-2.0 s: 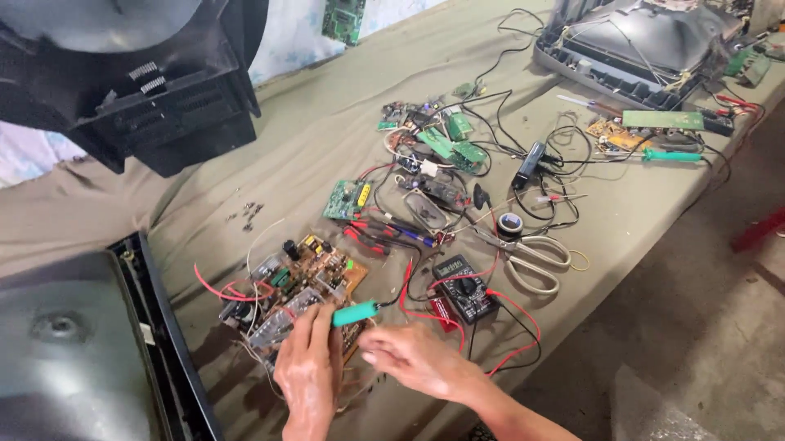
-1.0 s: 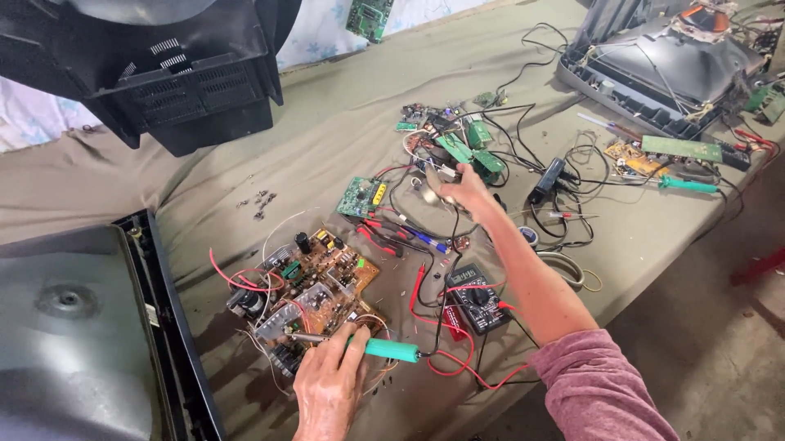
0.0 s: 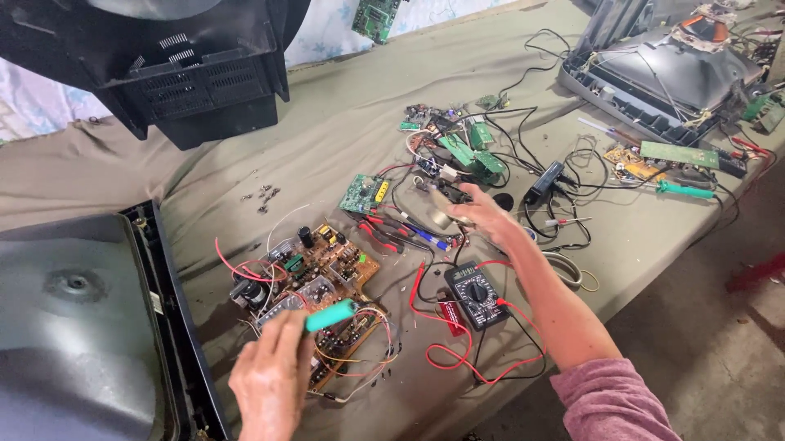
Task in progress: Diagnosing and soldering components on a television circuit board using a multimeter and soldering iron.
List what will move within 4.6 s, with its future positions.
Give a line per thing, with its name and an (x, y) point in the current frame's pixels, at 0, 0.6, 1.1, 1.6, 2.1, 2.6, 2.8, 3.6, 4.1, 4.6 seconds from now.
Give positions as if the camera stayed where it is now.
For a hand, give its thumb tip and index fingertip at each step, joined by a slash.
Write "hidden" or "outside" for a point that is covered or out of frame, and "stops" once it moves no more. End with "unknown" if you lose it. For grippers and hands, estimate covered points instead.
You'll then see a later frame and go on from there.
green-handled soldering iron: (314, 322) (277, 317) (446, 377) (414, 363) (403, 362) (384, 347) (359, 363) (357, 366) (224, 387) (218, 400)
small oval metal speaker: (440, 208) (495, 198) (469, 191) (444, 215) (478, 218) (468, 208) (446, 204) (419, 201) stops
left hand: (313, 331)/(302, 311) (278, 326)/(264, 310) (426, 368)/(438, 358) (395, 353)/(407, 356) (392, 374)/(390, 363) (354, 355)/(375, 335) (352, 364)/(351, 339) (354, 360)/(357, 340) (238, 371)/(239, 362) (232, 384)/(229, 376)
right hand: (447, 212)/(458, 188) (502, 195)/(499, 186) (472, 190)/(470, 186) (460, 233)/(441, 190) (488, 211)/(491, 182) (472, 201)/(467, 205) (447, 199)/(449, 196) (450, 213)/(445, 200) (443, 278)/(444, 298) (395, 318)/(386, 301)

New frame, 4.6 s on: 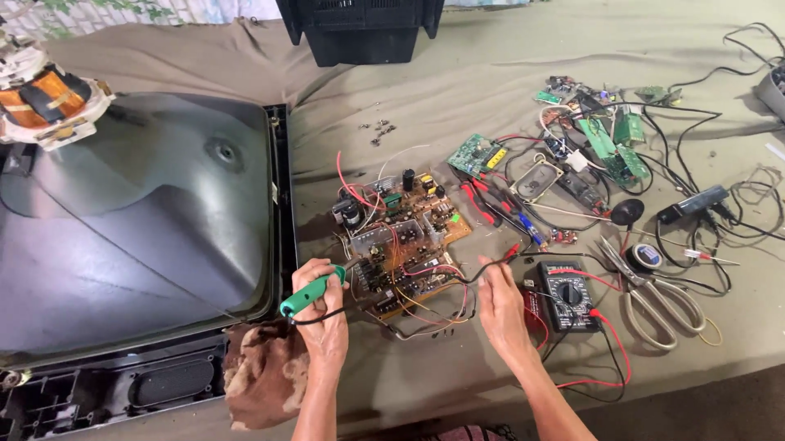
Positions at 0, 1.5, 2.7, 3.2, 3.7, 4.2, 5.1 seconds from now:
green-handled soldering iron: (320, 287) (330, 266) (324, 262) (325, 263) (321, 268) (318, 275) (357, 290)
left hand: (333, 278)/(333, 271) (338, 256)/(338, 251) (333, 254)/(331, 250) (331, 255)/(330, 251) (329, 260)/(327, 255) (329, 264)/(327, 258) (366, 285)/(362, 271)
right hand: (486, 281)/(481, 262) (477, 252)/(468, 245) (477, 252)/(467, 244) (476, 252)/(466, 244) (474, 253)/(466, 246) (469, 229)/(470, 217) (464, 235)/(462, 221)

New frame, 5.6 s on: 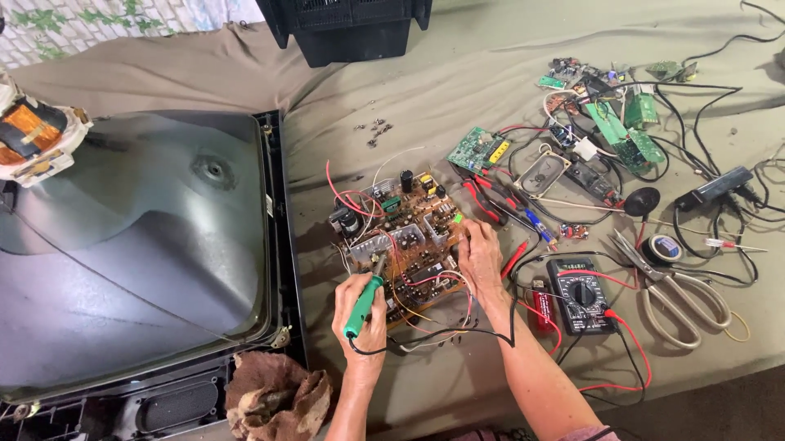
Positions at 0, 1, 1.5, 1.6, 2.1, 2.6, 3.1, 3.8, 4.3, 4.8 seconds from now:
green-handled soldering iron: (367, 296) (372, 287) (373, 287) (369, 286) (352, 296) (391, 299) (409, 286) stops
left hand: (378, 289)/(372, 277) (381, 283)/(377, 274) (382, 285)/(379, 277) (381, 284)/(375, 275) (359, 291)/(353, 284) (404, 296)/(394, 285) (420, 281)/(413, 275) (422, 281)/(416, 273) (416, 288)/(409, 279) (416, 286)/(410, 275)

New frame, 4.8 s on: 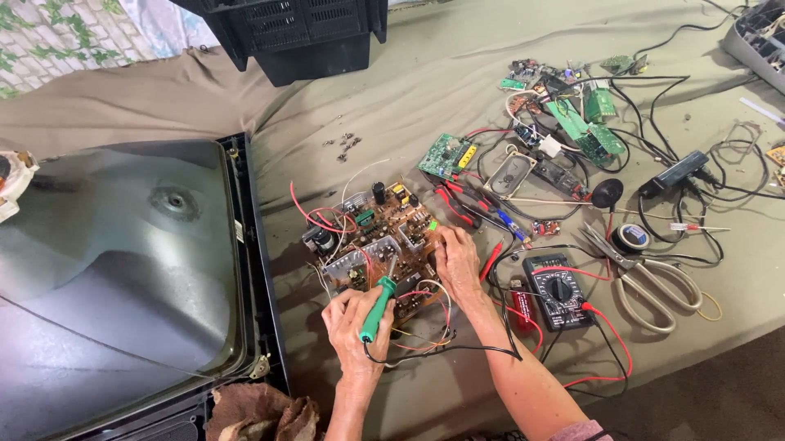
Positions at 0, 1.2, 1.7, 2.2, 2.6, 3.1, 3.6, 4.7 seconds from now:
green-handled soldering iron: (381, 300) (380, 294) (376, 299) (380, 297) (372, 301) (374, 298) (366, 300) (364, 299)

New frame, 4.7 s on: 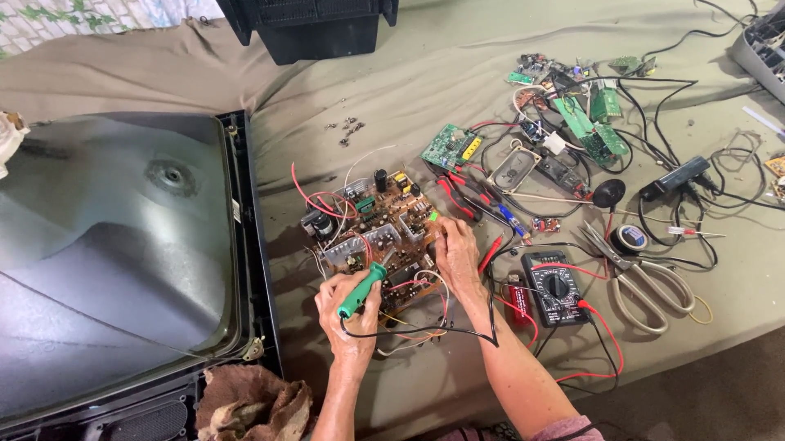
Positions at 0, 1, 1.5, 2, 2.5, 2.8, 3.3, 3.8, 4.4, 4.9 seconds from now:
green-handled soldering iron: (365, 285) (357, 289) (349, 288) (360, 288) (359, 289) (361, 289) (352, 294) (350, 290) (345, 271) (344, 267)
left hand: (378, 284)/(374, 276) (369, 289)/(365, 281) (361, 285)/(355, 279) (373, 287)/(369, 280) (374, 288)/(370, 281) (373, 288)/(369, 280) (364, 292)/(360, 288) (362, 288)/(354, 282) (359, 268)/(349, 266) (357, 262)/(350, 261)

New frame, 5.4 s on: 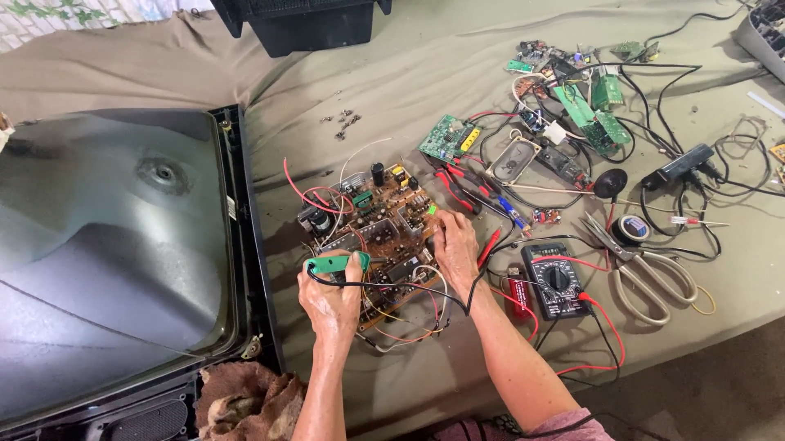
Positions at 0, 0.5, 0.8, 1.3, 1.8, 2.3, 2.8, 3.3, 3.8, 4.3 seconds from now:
green-handled soldering iron: (343, 262) (342, 263) (342, 264) (349, 265) (352, 266) (352, 270) (353, 274) stops
left hand: (354, 257)/(350, 258) (352, 258)/(348, 260) (353, 261)/(348, 259) (361, 261)/(353, 259) (362, 263)/(353, 259) (363, 266)/(352, 263) (363, 271)/(355, 268) stops

